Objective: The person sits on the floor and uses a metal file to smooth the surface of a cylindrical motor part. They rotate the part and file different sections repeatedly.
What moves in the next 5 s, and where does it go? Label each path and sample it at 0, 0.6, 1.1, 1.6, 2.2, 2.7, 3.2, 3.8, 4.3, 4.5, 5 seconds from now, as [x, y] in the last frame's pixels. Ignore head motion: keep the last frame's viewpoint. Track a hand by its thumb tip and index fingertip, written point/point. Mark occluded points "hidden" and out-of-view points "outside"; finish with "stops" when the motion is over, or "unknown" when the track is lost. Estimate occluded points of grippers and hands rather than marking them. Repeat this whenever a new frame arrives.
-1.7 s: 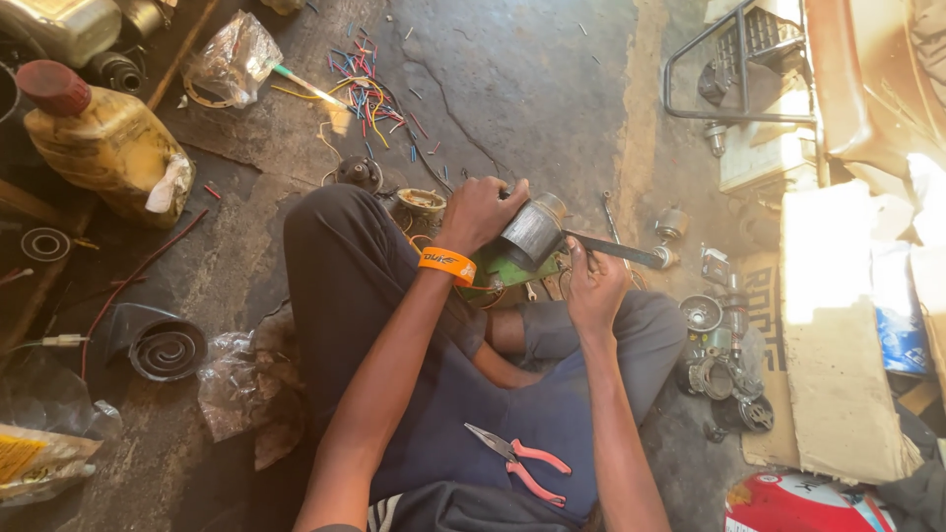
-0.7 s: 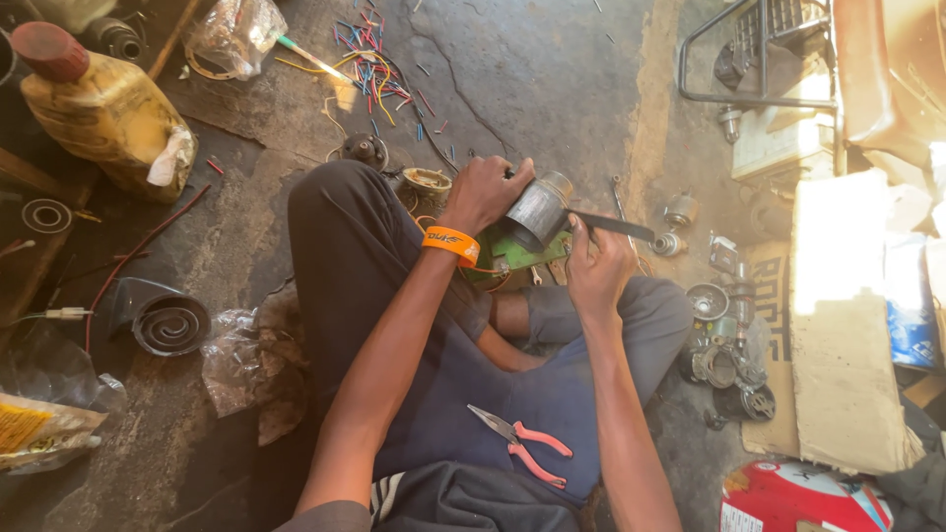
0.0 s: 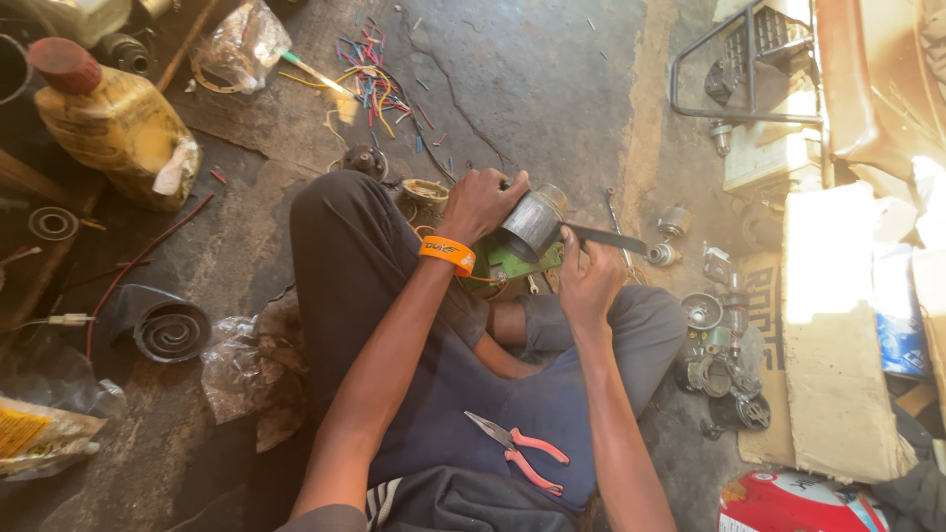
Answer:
flat dark metal file: [603, 236] [607, 242] [599, 241] [591, 252] [591, 254] [596, 240] [589, 250] [595, 248] [585, 257] [589, 251] [595, 239]
right hand: [568, 236]/[570, 228] [570, 239]/[569, 232] [561, 240]/[562, 229] [561, 243]/[563, 232] [560, 246]/[564, 231] [561, 245]/[564, 231] [552, 253]/[555, 243] [554, 257]/[562, 239] [548, 261]/[559, 239] [548, 255]/[558, 239] [555, 250]/[561, 235]

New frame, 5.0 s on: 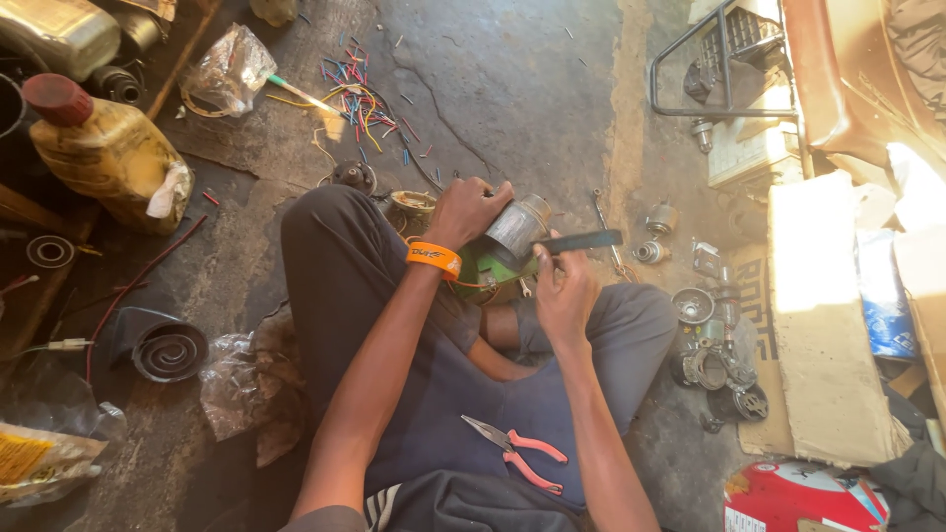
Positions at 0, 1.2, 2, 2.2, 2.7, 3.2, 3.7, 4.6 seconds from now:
flat dark metal file: [578, 241] [587, 242] [564, 259] [569, 257] [556, 258] [577, 247] [629, 227] [539, 311]
left hand: [508, 184]/[487, 207] [504, 186]/[484, 207] [504, 185]/[485, 209] [503, 185]/[485, 207] [501, 186]/[481, 210] [504, 184]/[485, 206] [503, 188]/[482, 208] [480, 164]/[465, 203]
right hand: [540, 254]/[545, 239] [545, 253]/[549, 235] [531, 262]/[530, 251] [534, 261]/[538, 244] [525, 266]/[531, 250] [544, 255]/[549, 236] [580, 232]/[581, 222] [505, 323]/[505, 320]

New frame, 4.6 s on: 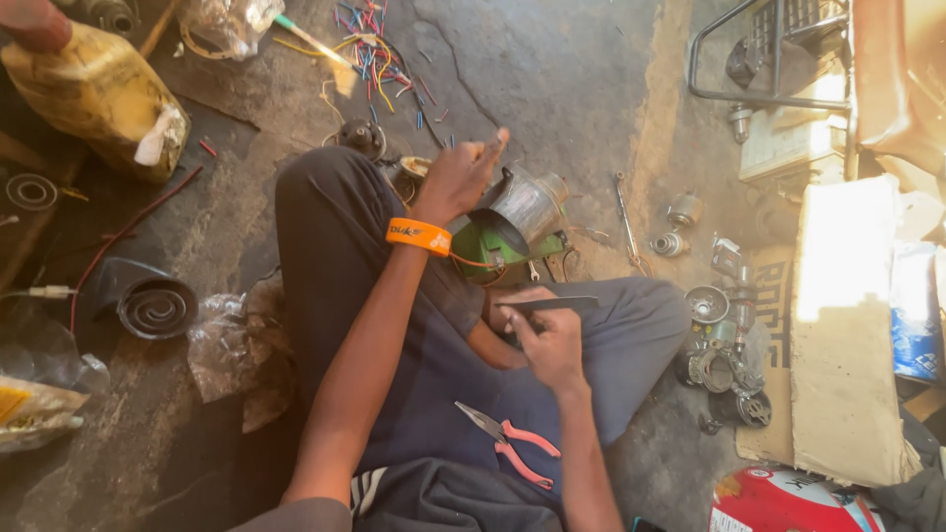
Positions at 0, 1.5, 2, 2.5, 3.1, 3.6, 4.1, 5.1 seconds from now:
flat dark metal file: [548, 303] [616, 236] [604, 241] [594, 230] [586, 231] [589, 246] [597, 221] [503, 273]
cylindrical metal motor part: [520, 208] [543, 231] [546, 225] [533, 219] [536, 219] [538, 221] [536, 221] [526, 197]
left hand: [502, 137]/[481, 177] [552, 193]/[500, 196] [552, 188]/[500, 195] [542, 189]/[491, 190] [546, 193]/[494, 197] [545, 185]/[493, 191] [542, 191]/[495, 194] [533, 151]/[495, 148]
right hand: [512, 311]/[511, 308] [572, 227]/[574, 219] [567, 237]/[567, 230] [557, 241]/[559, 237] [555, 247]/[561, 250] [563, 238]/[574, 259] [560, 238]/[565, 244] [483, 301]/[484, 303]

